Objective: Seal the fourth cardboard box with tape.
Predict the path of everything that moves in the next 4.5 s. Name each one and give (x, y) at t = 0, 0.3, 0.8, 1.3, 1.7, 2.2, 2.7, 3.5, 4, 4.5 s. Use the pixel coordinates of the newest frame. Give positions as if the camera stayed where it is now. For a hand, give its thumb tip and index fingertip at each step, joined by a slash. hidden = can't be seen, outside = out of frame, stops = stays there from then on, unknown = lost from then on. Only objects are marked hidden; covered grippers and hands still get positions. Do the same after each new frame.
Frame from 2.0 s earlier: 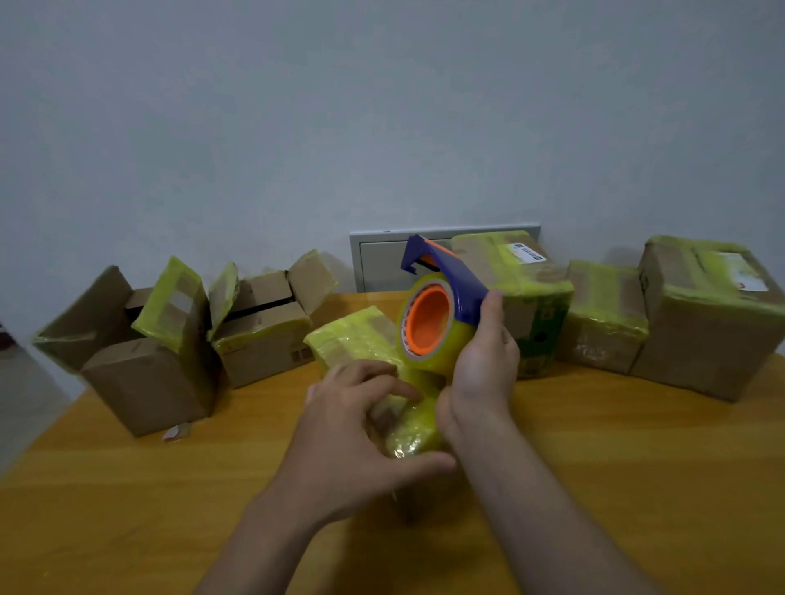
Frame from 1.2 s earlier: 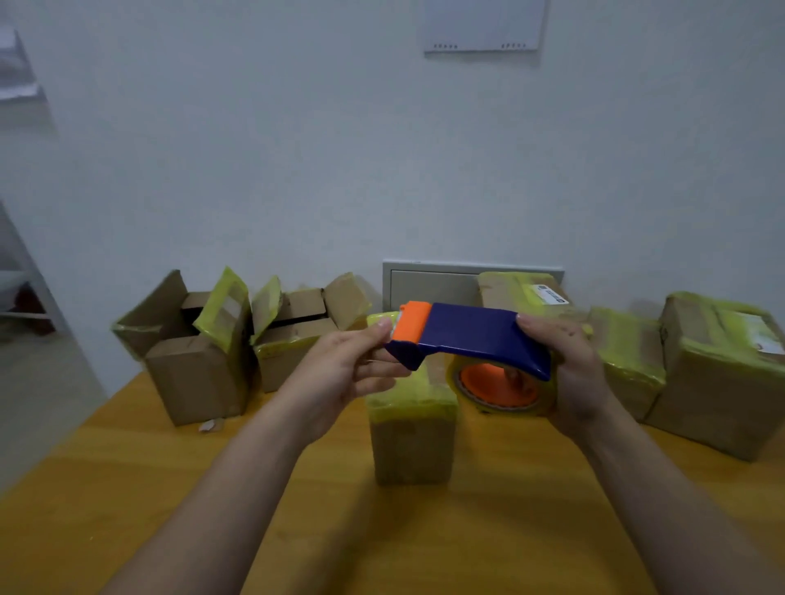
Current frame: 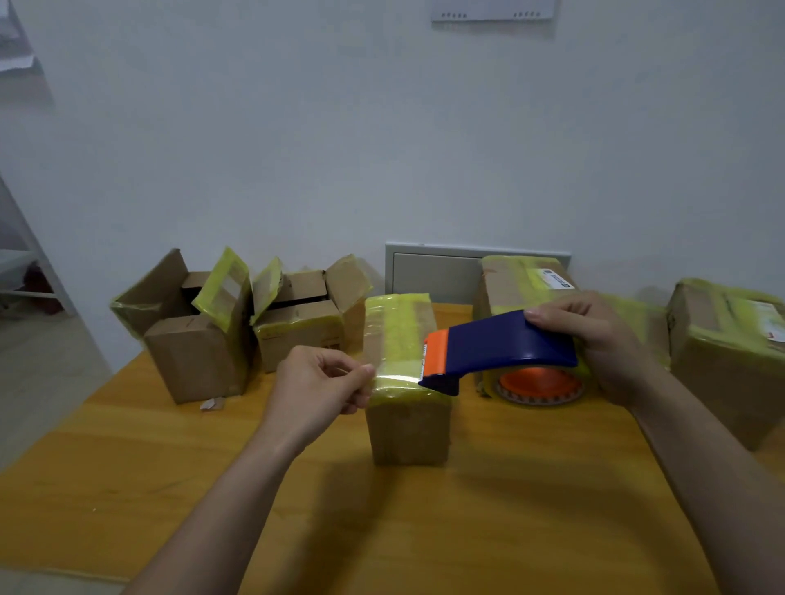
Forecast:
blue and orange tape dispenser: (509, 356) (506, 350) (506, 356) (503, 355) (555, 360) (529, 364) (510, 373) (416, 292) (418, 300) (419, 300)
narrow yellow-taped cardboard box with side label: (406, 383) (406, 383) (406, 383) (406, 383) (406, 383) (406, 383) (403, 378) (394, 400) stops
left hand: (371, 364)/(373, 380) (374, 368)/(373, 379) (378, 377)/(353, 358) (422, 337)/(431, 321) (431, 344)/(434, 322) (443, 350)/(437, 324) (451, 371)/(419, 318) (391, 345)/(377, 327) (327, 338)/(341, 327) (360, 357)/(357, 323)
right hand: (526, 309)/(517, 341) (509, 301)/(505, 331) (503, 311)/(508, 342) (508, 309)/(504, 340) (561, 313)/(571, 346) (500, 313)/(522, 341) (492, 333)/(515, 364) (446, 262)/(420, 287) (443, 283)/(429, 290) (444, 283)/(432, 289)

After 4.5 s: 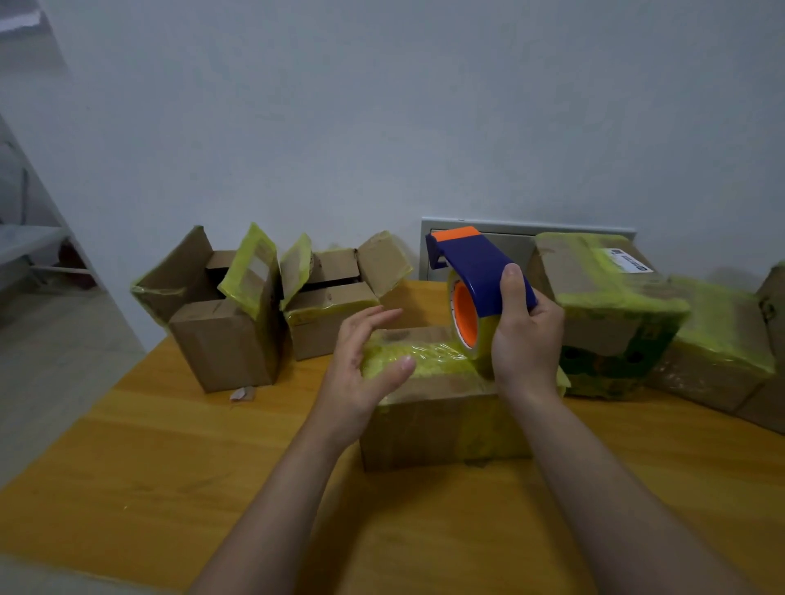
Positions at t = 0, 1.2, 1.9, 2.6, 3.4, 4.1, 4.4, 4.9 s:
blue and orange tape dispenser: (480, 288) (477, 288) (479, 287) (481, 290) (480, 290) (515, 291) (533, 299) (528, 308)
narrow yellow-taped cardboard box with side label: (449, 400) (449, 400) (449, 400) (449, 400) (449, 400) (444, 422) (461, 430) (467, 412)
left hand: (414, 358)/(404, 313) (376, 343)/(384, 352) (374, 322)/(376, 328) (374, 348)/(366, 316) (379, 414)/(381, 391) (365, 346)/(376, 332) (511, 499)/(488, 379) (417, 436)/(446, 381)
right hand: (514, 269)/(493, 274) (513, 271)/(493, 277) (516, 271)/(495, 271) (518, 272)/(497, 274) (517, 269)/(495, 273) (569, 254)/(533, 269) (592, 257)/(554, 271) (579, 266)/(543, 288)

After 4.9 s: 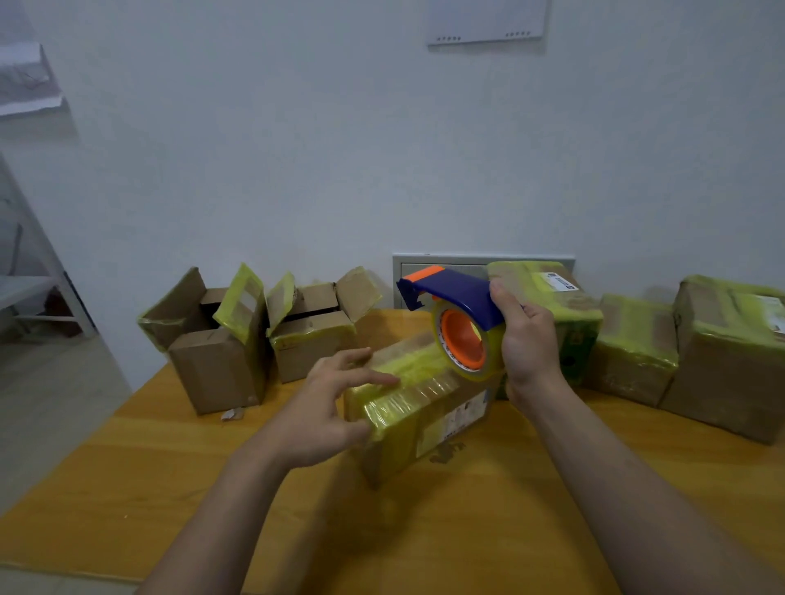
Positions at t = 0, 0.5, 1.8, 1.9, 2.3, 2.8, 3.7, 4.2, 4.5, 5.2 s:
blue and orange tape dispenser: (459, 317) (467, 335) (482, 351) (481, 359) (539, 367) (546, 360) (518, 370) (508, 373) (520, 378) (532, 396)
narrow yellow-taped cardboard box with side label: (420, 405) (403, 394) (411, 403) stops
left hand: (378, 425)/(401, 379) (425, 418)/(409, 369) (384, 345)/(389, 350) (386, 352)/(390, 354) (373, 380)/(374, 383) (385, 383)/(382, 387) (364, 395)/(360, 395) (414, 346)/(420, 330) (424, 351)/(422, 332) (449, 367)/(432, 337)
right hand: (493, 283)/(468, 300) (490, 286)/(482, 311) (505, 302)/(503, 343) (506, 315)/(507, 355) (551, 317)/(555, 347) (555, 310)/(569, 344) (519, 319)/(528, 353) (512, 324)/(529, 361) (527, 331)/(547, 368) (494, 359)/(522, 379)

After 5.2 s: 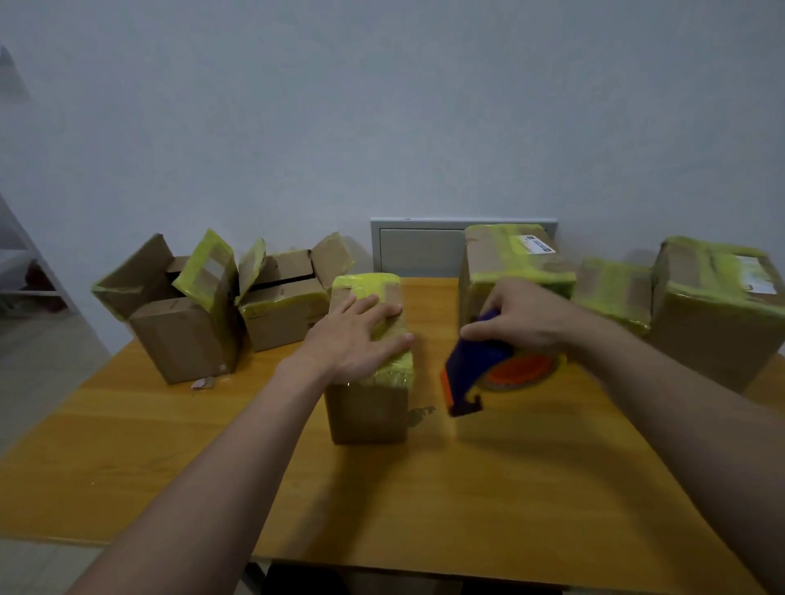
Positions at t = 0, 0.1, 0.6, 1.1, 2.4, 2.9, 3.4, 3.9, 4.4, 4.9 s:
blue and orange tape dispenser: (493, 358) (475, 353) (454, 291) (389, 267) (382, 275) stops
narrow yellow-taped cardboard box with side label: (369, 362) (369, 362) (361, 360) (368, 373) (380, 375) stops
left hand: (413, 331)/(400, 302) (418, 338)/(399, 303) (372, 368)/(362, 298) (330, 387)/(366, 322) (314, 314)/(331, 305) (353, 380)/(321, 303) (311, 298)/(335, 314) (313, 309)/(311, 322) (314, 310)/(316, 321) (336, 359)/(315, 305)
right hand: (456, 321)/(485, 342) (454, 317)/(475, 342) (481, 242)/(470, 279) (420, 229)/(398, 258) (404, 251)/(393, 262) stops

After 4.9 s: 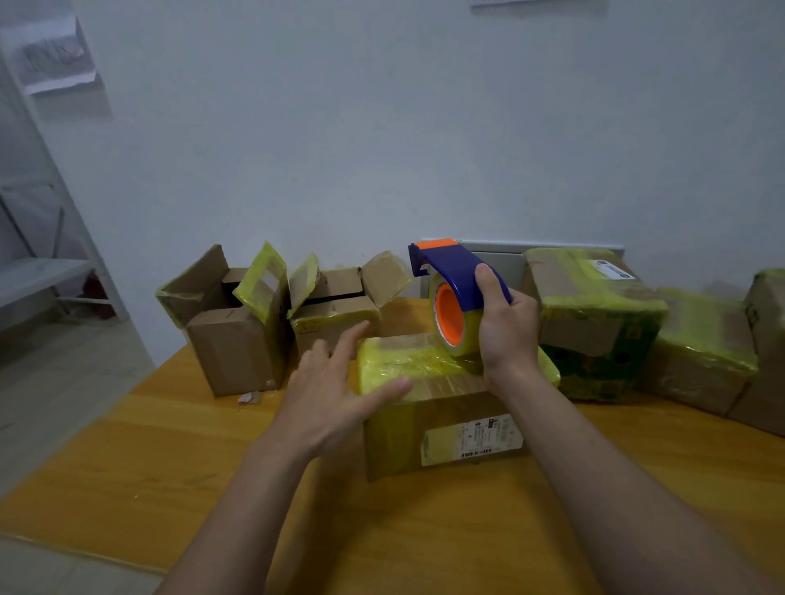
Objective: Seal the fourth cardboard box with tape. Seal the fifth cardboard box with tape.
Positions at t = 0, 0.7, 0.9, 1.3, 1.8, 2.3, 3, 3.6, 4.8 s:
blue and orange tape dispenser: (456, 293) (481, 304) (492, 322) (532, 310) (523, 303) (481, 321) (476, 377) (488, 384) (511, 353)
narrow yellow-taped cardboard box with side label: (446, 404) (415, 379) (423, 373) (463, 339) (485, 312) (483, 302) stops
wide yellow-taped cardboard box with black print: (340, 310) (340, 310) (340, 310) (340, 310) (340, 310) (340, 313) (323, 388) (370, 460) (471, 452)
left hand: (409, 380)/(380, 321) (432, 434)/(392, 350) (428, 408)/(406, 342) (461, 363)/(443, 307) (485, 329)/(474, 282) (406, 323)/(386, 306) (371, 407)/(353, 442) (358, 431)/(341, 477) (420, 395)/(433, 378)
right hand: (483, 267)/(464, 283) (506, 292)/(481, 305) (516, 314)/(493, 327) (557, 306)/(528, 324) (546, 304)/(519, 326) (500, 319)/(478, 337) (505, 373)/(470, 385) (532, 375)/(488, 391) (549, 312)/(545, 355)

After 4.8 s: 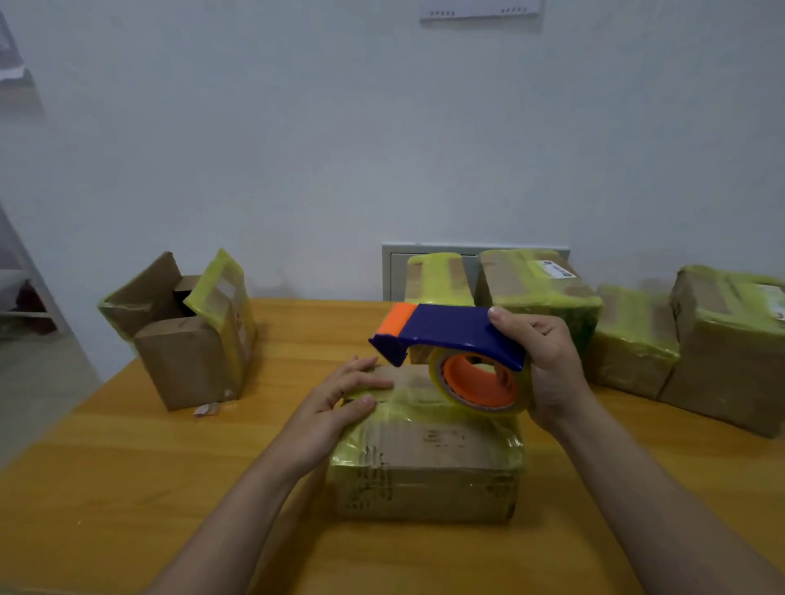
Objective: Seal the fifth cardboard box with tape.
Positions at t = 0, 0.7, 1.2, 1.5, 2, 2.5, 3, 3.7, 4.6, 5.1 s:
blue and orange tape dispenser: (459, 351) (456, 370) (463, 367) (458, 370) (458, 366) (433, 365) (427, 374) (427, 376) (452, 379) (393, 365)
left hand: (378, 396)/(391, 379) (379, 355)/(394, 360) (389, 371)/(399, 368) (385, 374)/(392, 376) (357, 376)/(361, 379) (334, 387)/(334, 389) (343, 403)/(342, 418) (365, 373)/(378, 377) (372, 368)/(375, 355) (341, 347)/(343, 356)
right hand: (492, 311)/(489, 352) (490, 343)/(490, 372) (497, 338)/(491, 366) (493, 336)/(472, 366) (486, 327)/(473, 359) (449, 318)/(447, 358) (431, 328)/(438, 364) (431, 322)/(426, 358) (446, 325)/(452, 361) (391, 315)/(408, 356)

